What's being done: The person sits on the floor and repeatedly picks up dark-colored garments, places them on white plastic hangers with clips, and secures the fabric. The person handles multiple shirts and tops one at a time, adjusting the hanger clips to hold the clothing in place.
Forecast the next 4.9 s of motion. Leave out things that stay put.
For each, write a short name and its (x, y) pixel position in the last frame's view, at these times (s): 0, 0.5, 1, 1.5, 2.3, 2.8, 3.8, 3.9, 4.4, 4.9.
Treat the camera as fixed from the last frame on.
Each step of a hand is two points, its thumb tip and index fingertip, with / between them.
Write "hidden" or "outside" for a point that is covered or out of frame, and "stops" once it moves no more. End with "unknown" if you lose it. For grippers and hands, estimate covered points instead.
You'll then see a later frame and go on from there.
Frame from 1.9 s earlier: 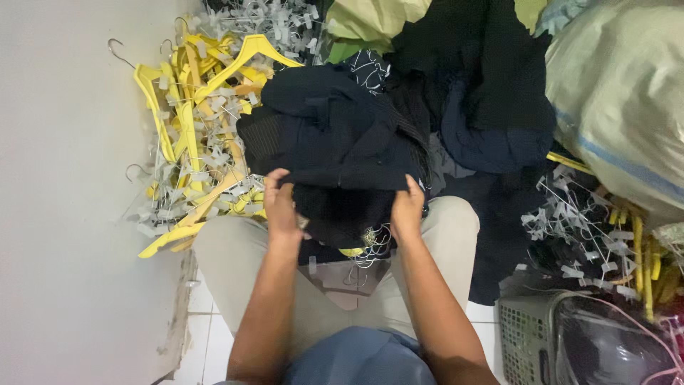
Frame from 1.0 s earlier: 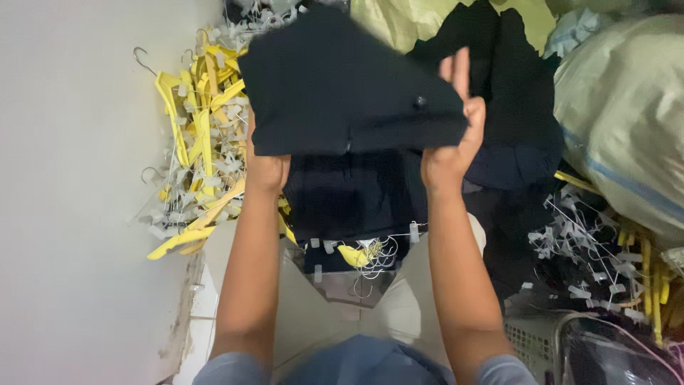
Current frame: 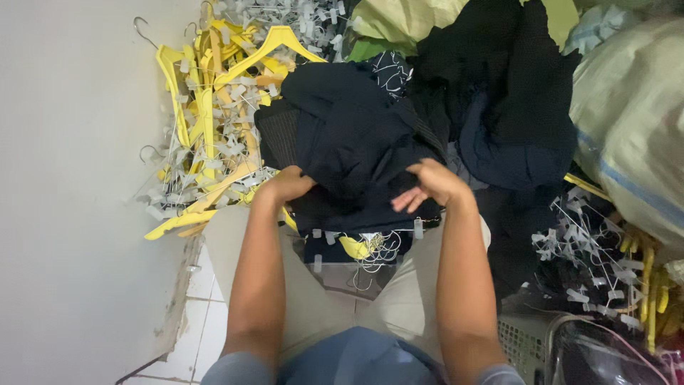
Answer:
dark navy shorts: (355, 144) (360, 76) (355, 128) (358, 120) (370, 142) (379, 145) stops
left hand: (314, 179)/(311, 170) (294, 120)/(295, 94) (310, 175)/(310, 174) (325, 91)/(298, 25) (285, 173)/(276, 160) (194, 169)/(204, 165) (197, 151)/(193, 142) (195, 154)/(198, 145) (167, 179)/(162, 181) (154, 168)/(166, 165)
right hand: (410, 169)/(412, 168) (415, 124)/(412, 116) (426, 173)/(423, 157) (401, 180)/(399, 165) (432, 186)/(432, 159) (460, 178)/(460, 165) (457, 182)/(459, 172) stops

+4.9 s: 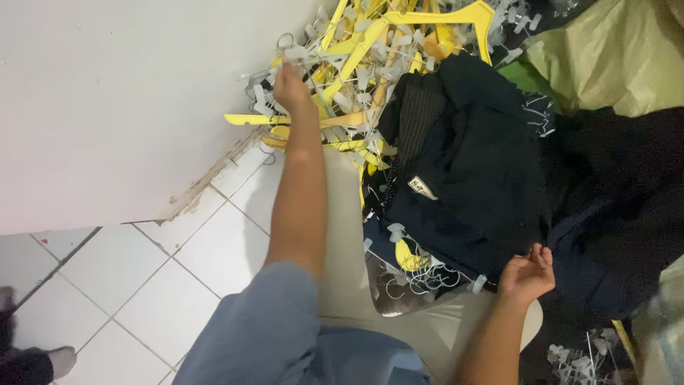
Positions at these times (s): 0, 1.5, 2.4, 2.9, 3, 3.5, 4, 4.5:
white clip hanger: (305, 70) (350, 66) (362, 78) (380, 87) (378, 85) (377, 99) (373, 112) (406, 96)
left hand: (286, 57)/(295, 60) (342, 57)/(344, 52) (372, 117)/(375, 109) (382, 138)/(383, 132) (376, 127)/(378, 122) (339, 102)/(332, 89) (347, 73)/(331, 47) (366, 97)/(333, 59)
right hand: (539, 257)/(547, 249) (541, 254)/(546, 247) (370, 108)/(372, 101) (379, 102)/(383, 102) (382, 100)/(384, 97) (380, 112)/(380, 117) (375, 120)/(375, 112) (399, 109)/(392, 118)

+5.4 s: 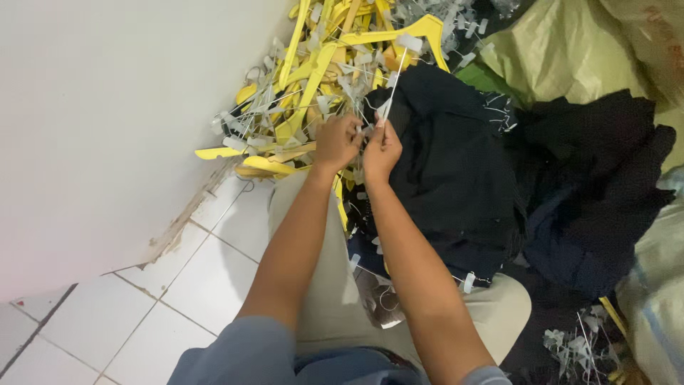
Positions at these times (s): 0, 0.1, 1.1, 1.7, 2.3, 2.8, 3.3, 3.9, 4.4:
white clip hanger: (384, 111) (376, 116) (374, 127) (367, 127) (375, 125) (416, 109) (463, 212) (487, 243) (486, 231)
left hand: (360, 136)/(357, 127) (361, 140)/(360, 130) (338, 123)/(335, 115) (342, 130)/(353, 128) (339, 129)/(339, 124) (330, 117)/(329, 114) (375, 147)/(401, 154) (429, 221)/(435, 227) (432, 217)/(439, 228)
right hand: (379, 126)/(376, 116) (374, 127)/(369, 117) (367, 136)/(364, 129) (361, 135)/(356, 127) (371, 131)/(370, 126) (409, 124)/(398, 115) (472, 217)/(473, 240) (507, 233)/(503, 237) (420, 228)/(411, 242)

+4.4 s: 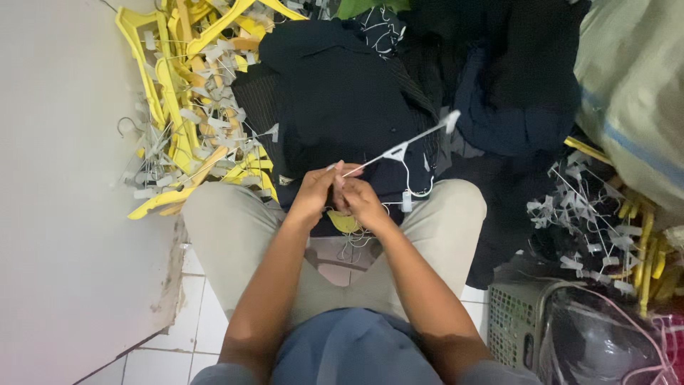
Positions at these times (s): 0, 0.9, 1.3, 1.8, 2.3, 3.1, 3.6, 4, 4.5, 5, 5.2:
white clip hanger: (397, 152) (390, 152) (390, 152) (385, 157) (377, 160) (356, 171) (356, 170) (359, 171) (360, 166) (363, 159) (355, 170)
left hand: (339, 166)/(355, 172) (314, 177)/(300, 168) (280, 144)/(286, 151) (273, 167)/(276, 143) (285, 159)/(271, 148) (288, 163)/(276, 155) (286, 159)/(277, 156) (290, 162)/(279, 157) (290, 163)/(280, 160) (295, 169)/(285, 165) (285, 171)/(275, 158)
right hand: (337, 182)/(339, 198) (338, 179)/(344, 197) (340, 176)/(343, 198) (336, 177)/(334, 200) (330, 183)/(338, 206) (300, 186)/(299, 211) (299, 185)/(298, 206) (299, 187)/(296, 211) (305, 181)/(300, 202) (310, 169)/(303, 196) (313, 202)/(308, 223)

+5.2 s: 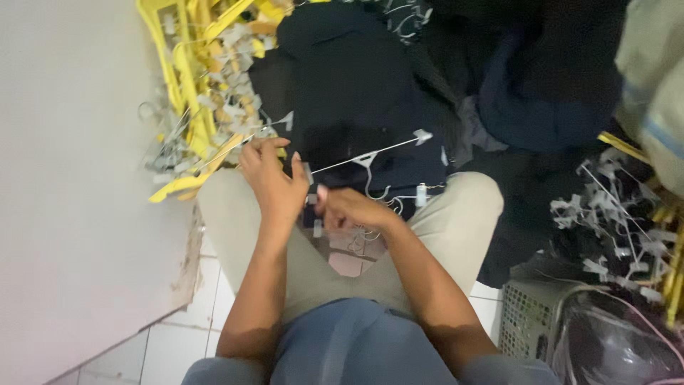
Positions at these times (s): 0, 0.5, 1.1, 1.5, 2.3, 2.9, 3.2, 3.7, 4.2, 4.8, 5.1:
white clip hanger: (366, 159) (372, 164) (358, 169) (356, 170) (354, 164) (350, 162) (350, 161) (350, 161) (349, 157) (351, 179) (351, 179)
left hand: (294, 160)/(283, 147) (416, 154)/(414, 151) (392, 177)/(395, 176) (407, 140)/(422, 138) (422, 145)/(422, 144) (416, 146)/(421, 146) (415, 150)/(420, 147) (417, 150)/(420, 153) (421, 162)/(429, 161) (466, 138)/(477, 118) (458, 150)/(463, 128)
right hand: (322, 192)/(317, 213) (418, 169)/(415, 171) (418, 186)/(406, 177) (416, 179)/(411, 192) (407, 172)/(411, 188) (404, 171)/(406, 187) (403, 170)/(406, 186) (402, 170)/(407, 187) (401, 170)/(400, 180) (477, 160)/(473, 157) (509, 140)/(511, 134)

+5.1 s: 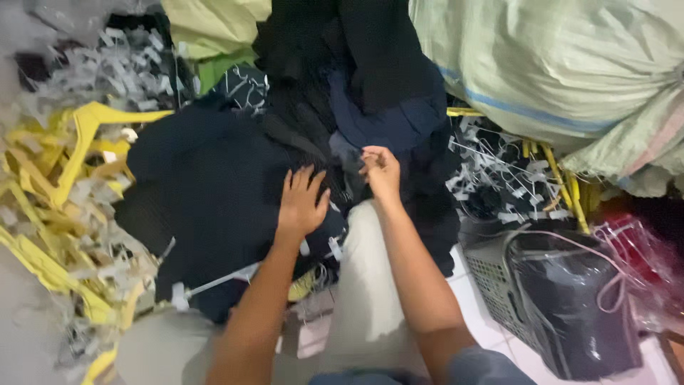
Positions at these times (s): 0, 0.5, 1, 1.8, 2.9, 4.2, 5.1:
black garment: (385, 56) (376, 61) (312, 139) (307, 189) (257, 220) (267, 205) (267, 171)
left hand: (327, 195)/(321, 175) (326, 189)/(316, 171) (317, 182)/(296, 158) (284, 220)/(281, 211) (161, 256)/(179, 230) (100, 239)/(108, 236) (269, 255)/(259, 233)
right hand: (366, 160)/(365, 153) (346, 117)/(358, 104) (330, 128)/(330, 130) (309, 260)/(319, 221) (306, 251)/(301, 236) (313, 177)/(309, 148) (339, 187)/(329, 178)

